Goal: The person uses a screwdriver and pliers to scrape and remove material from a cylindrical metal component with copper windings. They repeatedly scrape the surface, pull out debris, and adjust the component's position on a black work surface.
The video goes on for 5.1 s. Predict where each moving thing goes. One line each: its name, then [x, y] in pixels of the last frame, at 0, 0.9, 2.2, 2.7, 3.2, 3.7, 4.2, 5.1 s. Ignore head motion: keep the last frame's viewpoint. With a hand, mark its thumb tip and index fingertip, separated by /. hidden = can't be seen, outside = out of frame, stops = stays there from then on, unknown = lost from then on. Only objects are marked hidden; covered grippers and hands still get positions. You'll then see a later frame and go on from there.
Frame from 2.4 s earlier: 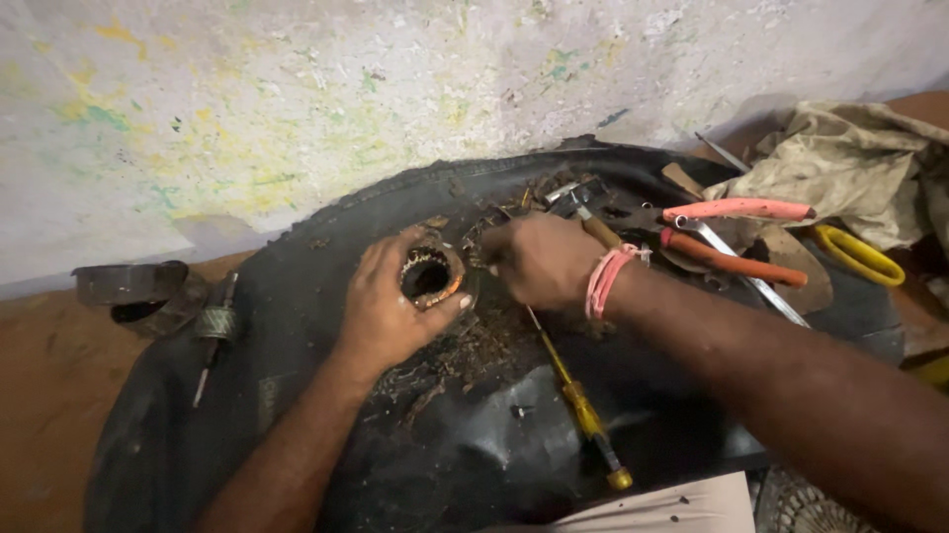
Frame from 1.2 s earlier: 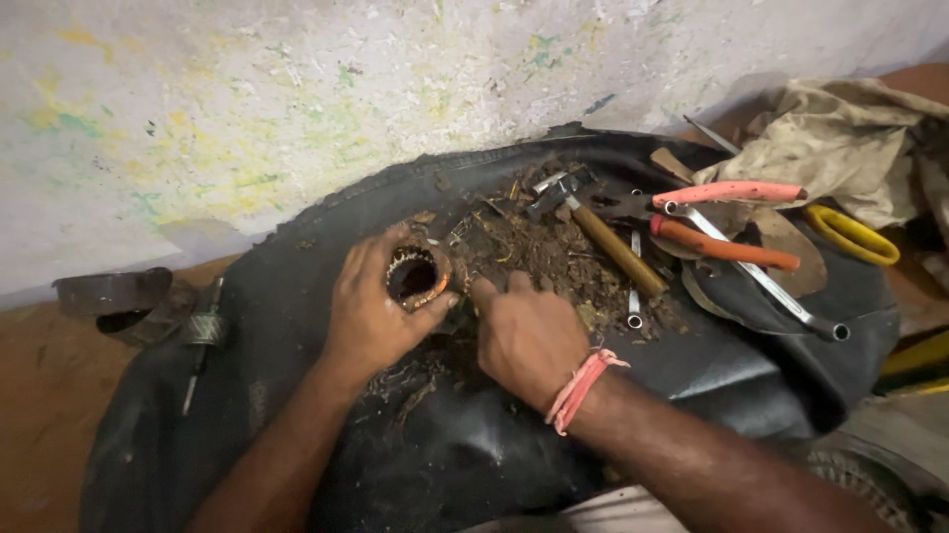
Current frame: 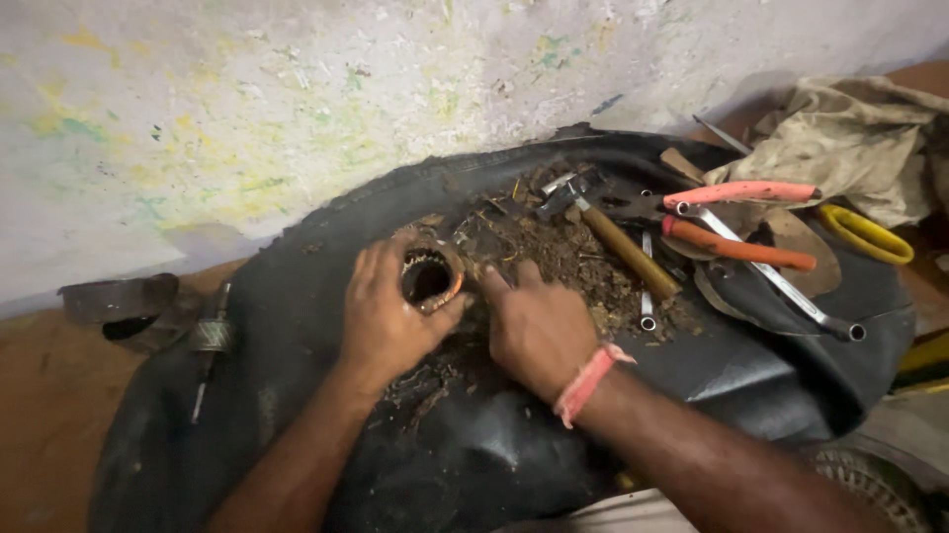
cylindrical motor stator with copper windings: [430, 278] [431, 278] [432, 284] [433, 278] [430, 274] [424, 274] [424, 285] [423, 304]
small flat metal piece: hidden hidden hidden hidden hidden [539, 192] [533, 185] [560, 150]
left hand: [459, 299]/[411, 233] [465, 296]/[410, 229] [466, 304]/[413, 239] [466, 299]/[410, 234] [465, 296]/[410, 229] [452, 314]/[427, 220] [448, 266]/[451, 244] [498, 231]/[496, 218]
right hand: [502, 306]/[489, 275] [501, 299]/[491, 276] [492, 300]/[488, 280] [496, 301]/[488, 277] [485, 266]/[484, 246] [537, 210]/[539, 187] [536, 210]/[549, 172] [560, 169]/[576, 138]

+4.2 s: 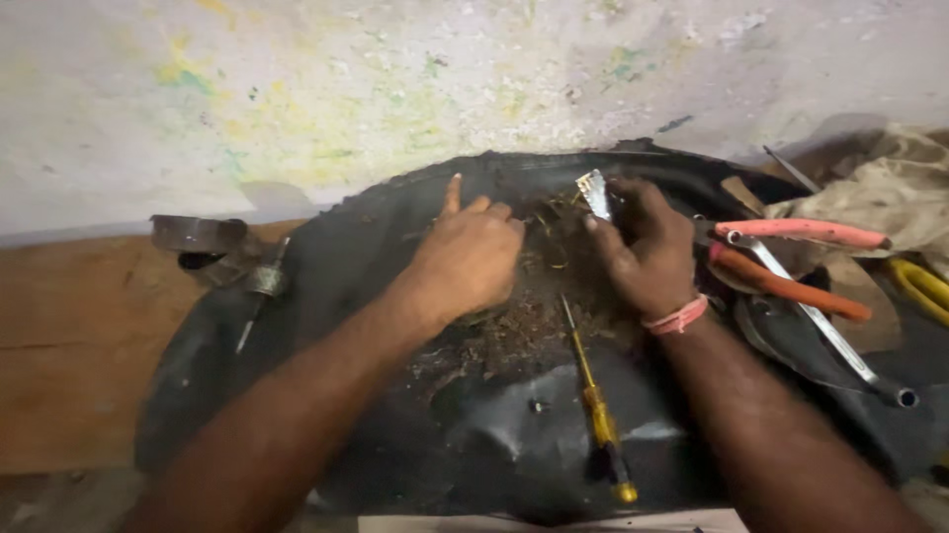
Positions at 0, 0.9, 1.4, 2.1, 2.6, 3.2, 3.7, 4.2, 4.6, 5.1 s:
small flat metal piece: [595, 195] [628, 164] [624, 167] hidden hidden hidden hidden hidden hidden hidden
left hand: [497, 260]/[503, 240] [551, 235]/[551, 222] [546, 250]/[579, 184] [493, 318]/[454, 216] [500, 318]/[460, 223] [507, 316]/[464, 225] stops
right hand: [593, 220]/[613, 185] [625, 183]/[646, 155] [622, 193]/[639, 176] [541, 254]/[506, 221] [550, 264]/[508, 224] [552, 275]/[535, 245] [545, 256]/[530, 230] [549, 277]/[538, 246] [540, 253]/[525, 222] [547, 263]/[537, 231]

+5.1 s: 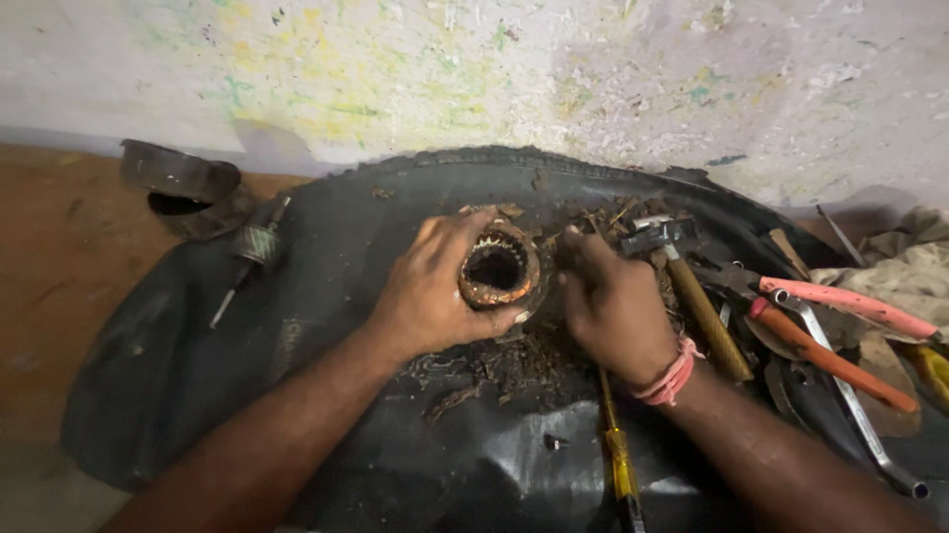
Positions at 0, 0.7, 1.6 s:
right hand: [568, 274]/[566, 239] [566, 272]/[555, 242] [558, 275]/[543, 242]

